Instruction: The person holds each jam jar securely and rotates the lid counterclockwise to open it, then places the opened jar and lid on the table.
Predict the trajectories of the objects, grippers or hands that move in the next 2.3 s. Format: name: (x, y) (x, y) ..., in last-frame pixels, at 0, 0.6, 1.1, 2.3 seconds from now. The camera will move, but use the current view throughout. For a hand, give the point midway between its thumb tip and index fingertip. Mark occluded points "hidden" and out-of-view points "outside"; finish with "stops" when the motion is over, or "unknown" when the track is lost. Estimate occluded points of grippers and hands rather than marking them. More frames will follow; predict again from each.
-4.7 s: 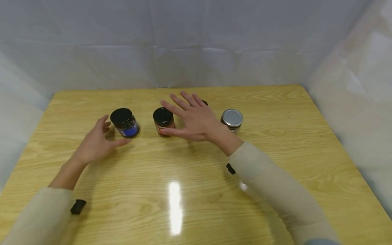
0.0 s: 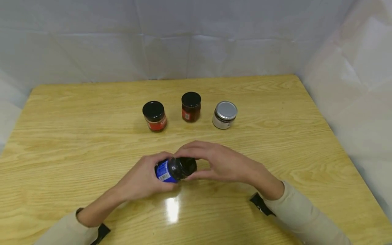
blue-labeled glass jam jar: (170, 170) (170, 170) (166, 168) (160, 164)
black jar lid with white underside: (187, 167) (190, 163) (192, 159) (191, 156)
left hand: (174, 170) (173, 172) (169, 170) (164, 165)
right hand: (177, 167) (182, 164) (184, 161) (183, 157)

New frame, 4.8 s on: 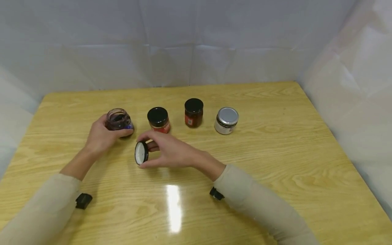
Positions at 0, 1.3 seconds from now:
black jar lid with white underside: (141, 153) (125, 163)
right hand: (136, 153) (118, 163)

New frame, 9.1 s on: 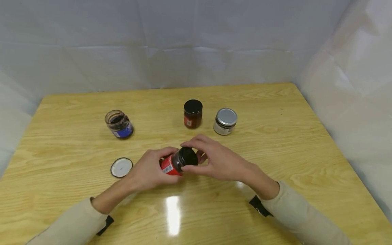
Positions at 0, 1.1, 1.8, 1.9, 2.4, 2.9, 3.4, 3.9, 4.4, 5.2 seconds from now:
glossy black jar lid: (187, 158) (188, 159) (188, 164) (188, 164) (189, 162) (192, 167) (190, 163) stops
right hand: (178, 156) (179, 156) (177, 164) (178, 163) (179, 162) (182, 167) (179, 162) stops

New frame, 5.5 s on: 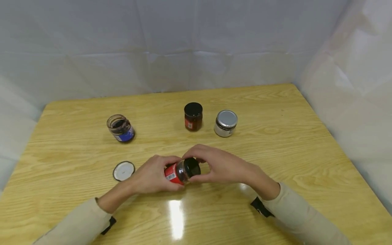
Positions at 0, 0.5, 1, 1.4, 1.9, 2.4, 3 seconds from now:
bright red-labeled glass jam jar: (178, 172) (177, 172) (178, 171) (179, 171) (177, 172) (170, 157) (160, 130)
left hand: (182, 174) (180, 173) (182, 173) (183, 173) (181, 173) (171, 161) (161, 132)
right hand: (181, 168) (181, 163) (182, 164) (182, 164) (183, 169) (187, 163) (189, 163)

